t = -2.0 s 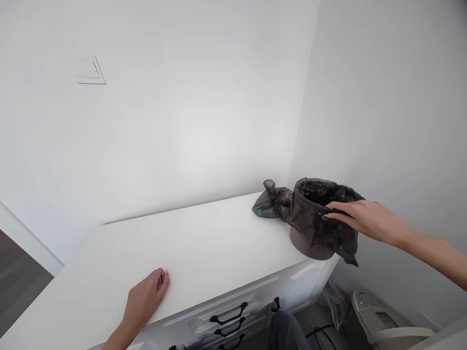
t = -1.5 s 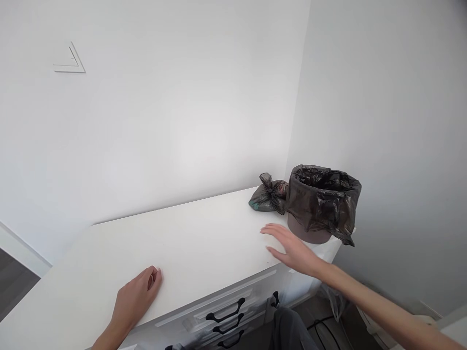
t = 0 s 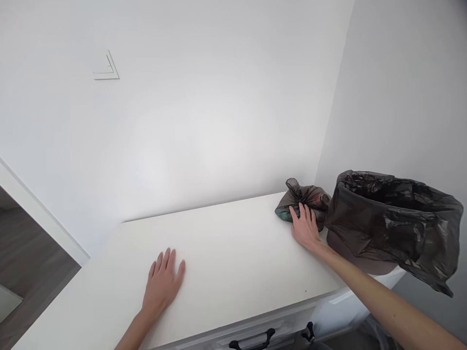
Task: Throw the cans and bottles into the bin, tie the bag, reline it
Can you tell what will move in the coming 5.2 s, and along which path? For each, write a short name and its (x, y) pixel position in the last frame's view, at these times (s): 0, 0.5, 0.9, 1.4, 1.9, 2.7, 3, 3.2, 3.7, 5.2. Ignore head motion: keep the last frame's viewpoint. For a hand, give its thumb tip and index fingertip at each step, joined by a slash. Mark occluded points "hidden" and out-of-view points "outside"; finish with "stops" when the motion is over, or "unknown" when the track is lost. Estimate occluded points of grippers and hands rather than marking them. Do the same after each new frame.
loose black plastic bag: (303, 202) (298, 208) (298, 208) (263, 228) (234, 263) (233, 278) (249, 299) (246, 293) (241, 293) (245, 329)
left hand: (183, 264)/(174, 251) (183, 265)/(175, 252) (183, 265)/(174, 253) (183, 265)/(174, 253) (183, 265)/(175, 253) (210, 272)/(215, 262) (229, 266)/(231, 263) (207, 255)/(210, 258) (197, 244)/(199, 250) (229, 331)/(232, 298)
right hand: (297, 223)/(291, 207) (287, 230)/(279, 216) (286, 225)/(279, 216) (250, 250)/(239, 246) (239, 309)/(227, 299) (247, 262)/(236, 254) (263, 270)/(252, 263) (280, 267)/(273, 261) (279, 280)/(275, 280) outside/(234, 280)

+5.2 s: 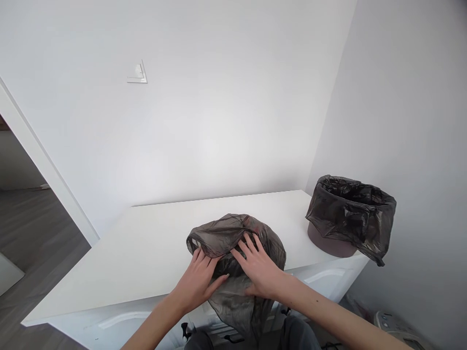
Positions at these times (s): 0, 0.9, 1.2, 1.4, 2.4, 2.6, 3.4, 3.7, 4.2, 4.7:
loose black plastic bag: (237, 262) (242, 254) (247, 257) (247, 259) (252, 244) (249, 244) (253, 248) (244, 242) (249, 232) (241, 236)
clear plastic bottle with teal cap: hidden (230, 263) (230, 263) (231, 266) (166, 217) stops
clear plastic bottle with teal cap: hidden hidden hidden hidden hidden hidden hidden (220, 242) (222, 230) (151, 221)
left hand: (224, 277)/(227, 257) (202, 264)/(207, 253) (203, 275)/(211, 256) (214, 273)/(214, 258) (162, 201)/(157, 199) (164, 201)/(158, 197) (234, 259)/(236, 244) (218, 252)/(211, 243) (217, 232)/(207, 237) (143, 209)/(125, 225)
right hand: (241, 295)/(229, 248) (245, 285)/(243, 236) (246, 282)/(248, 238) (246, 281)/(253, 238) (254, 261)/(261, 232) (254, 261)/(260, 233) (255, 232)/(250, 222) (254, 242)/(254, 220) (259, 246)/(259, 226) (259, 244)/(262, 227)

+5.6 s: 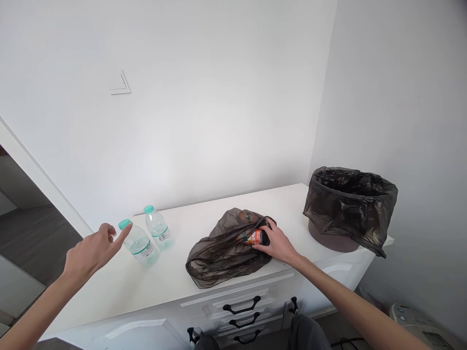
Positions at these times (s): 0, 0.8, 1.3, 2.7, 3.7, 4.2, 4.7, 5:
loose black plastic bag: (228, 247) (228, 247) (228, 247) (228, 247) (228, 247) (246, 254) (244, 252) (242, 251)
orange soda can: (256, 237) (234, 258) hidden (118, 273) stops
orange soda can: hidden hidden hidden (262, 236) (166, 278) (153, 267) (148, 255) (148, 255)
left hand: (131, 225)/(115, 237) (238, 265)/(236, 251) unknown
right hand: (257, 246)/(259, 230) (249, 277)/(244, 250) (255, 263)/(250, 258) (261, 231)/(259, 230) (261, 255)/(255, 247) (268, 247)/(269, 254) (267, 244)/(267, 251) (274, 239)/(267, 234)

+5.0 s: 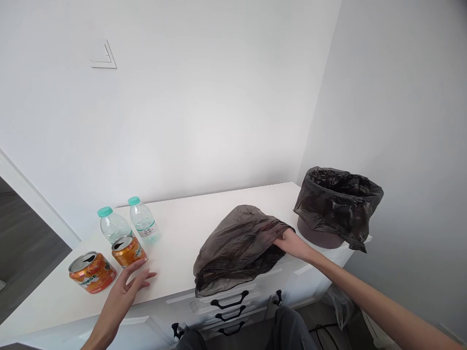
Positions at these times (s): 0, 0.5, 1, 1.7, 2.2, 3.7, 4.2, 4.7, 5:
loose black plastic bag: (236, 249) (237, 250) (247, 261) (228, 296) (222, 263) (229, 244) (224, 244) (220, 249) (205, 271)
left hand: (148, 266)/(145, 261) (181, 273)/(177, 264) (187, 266)/(188, 268) (208, 285)/(211, 264) (196, 248)/(200, 234) (233, 251)/(240, 236) (216, 248)/(214, 232) (219, 263)/(228, 248) unknown
right hand: (265, 237)/(259, 232) (261, 263)/(253, 250) (281, 254)/(273, 227) (253, 245)/(255, 236) (259, 233)/(263, 233) (265, 235)/(263, 230) (268, 246)/(264, 240) (251, 256)/(244, 241) (201, 246)/(205, 250)

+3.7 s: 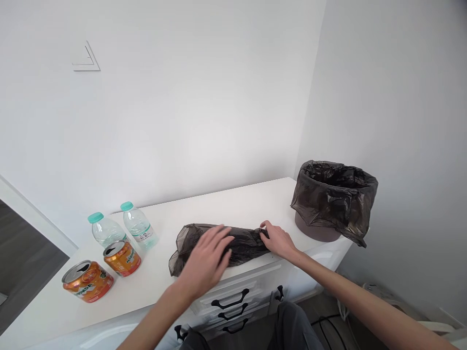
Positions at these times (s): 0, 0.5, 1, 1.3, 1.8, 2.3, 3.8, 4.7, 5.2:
loose black plastic bag: (221, 247) (219, 247) (212, 254) (199, 276) (193, 276) (204, 268) (227, 230) (272, 202) (277, 202)
left hand: (228, 252)/(235, 237) (213, 249)/(211, 233) (216, 265)/(225, 248) unknown
right hand: (262, 233)/(260, 228) (266, 244)/(262, 238) (245, 257)/(239, 242) (196, 249)/(201, 252) (187, 249)/(195, 245) (219, 258)/(223, 260) (231, 248)/(232, 236) (265, 213)/(272, 206) (265, 242)/(266, 226)

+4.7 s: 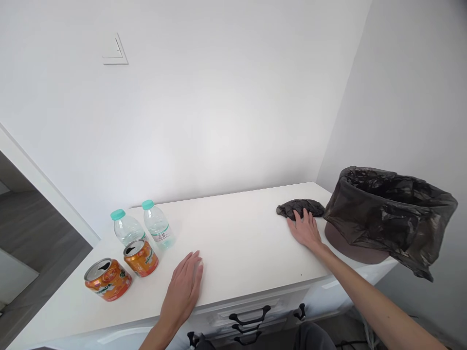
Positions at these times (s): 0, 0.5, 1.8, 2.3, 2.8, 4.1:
small bin lined with a black bag: (385, 215) (385, 215) (336, 220) (255, 224) (257, 218) (257, 218)
left hand: (201, 270)/(203, 258) (204, 273)/(204, 259) (203, 272)/(202, 256) (202, 275)/(202, 260) (187, 255)/(188, 242) (230, 180)/(227, 174)
right hand: (290, 220)/(296, 212) (292, 253)/(292, 235) (347, 214)/(359, 216) (268, 235)/(283, 195) (289, 251)/(290, 228) (289, 245)/(287, 233)

